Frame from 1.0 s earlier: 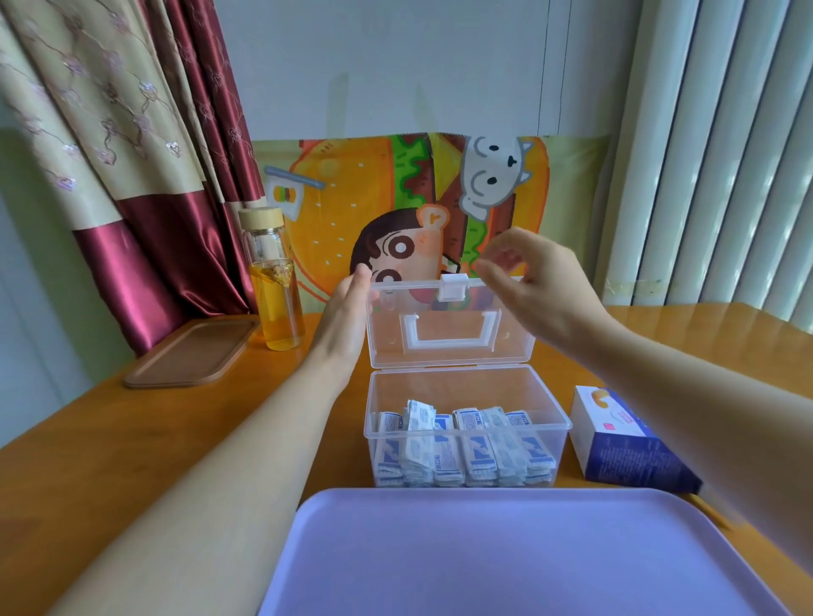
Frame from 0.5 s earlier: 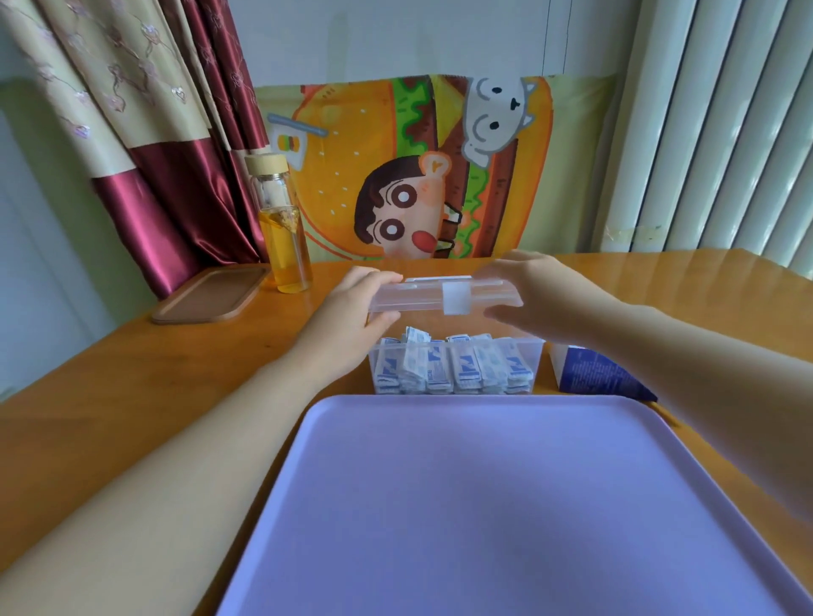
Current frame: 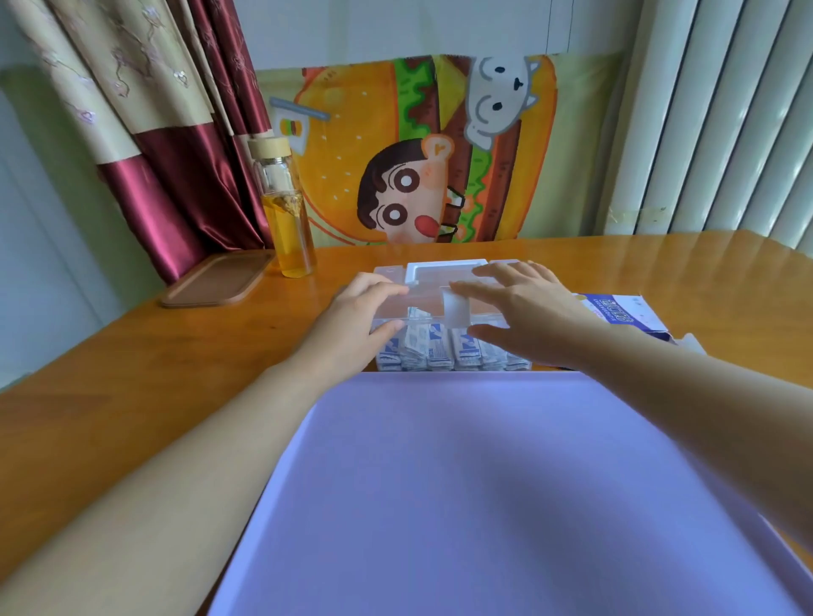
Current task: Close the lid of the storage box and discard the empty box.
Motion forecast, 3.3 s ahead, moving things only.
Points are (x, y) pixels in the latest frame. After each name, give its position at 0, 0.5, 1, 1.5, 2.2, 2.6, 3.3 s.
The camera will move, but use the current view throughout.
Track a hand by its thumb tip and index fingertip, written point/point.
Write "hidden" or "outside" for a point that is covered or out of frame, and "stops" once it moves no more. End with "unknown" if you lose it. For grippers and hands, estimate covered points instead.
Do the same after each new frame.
clear plastic storage box with hinged lid: (450, 315) (440, 316) (457, 317) (460, 317) (468, 403) (468, 403) hidden
blue and white cardboard bandage box: (622, 320) (622, 320) (622, 320) (611, 335) (467, 250) outside outside
left hand: (401, 316)/(410, 283) (398, 314)/(408, 284) (401, 310)/(408, 282) (403, 310)/(408, 283) (355, 196)/(383, 235) outside/(74, 439) outside
right hand: (463, 323)/(447, 274) (453, 321)/(442, 280) (521, 282)/(533, 247) (557, 322)/(579, 298) (438, 310)/(431, 235) outside/(119, 463) outside

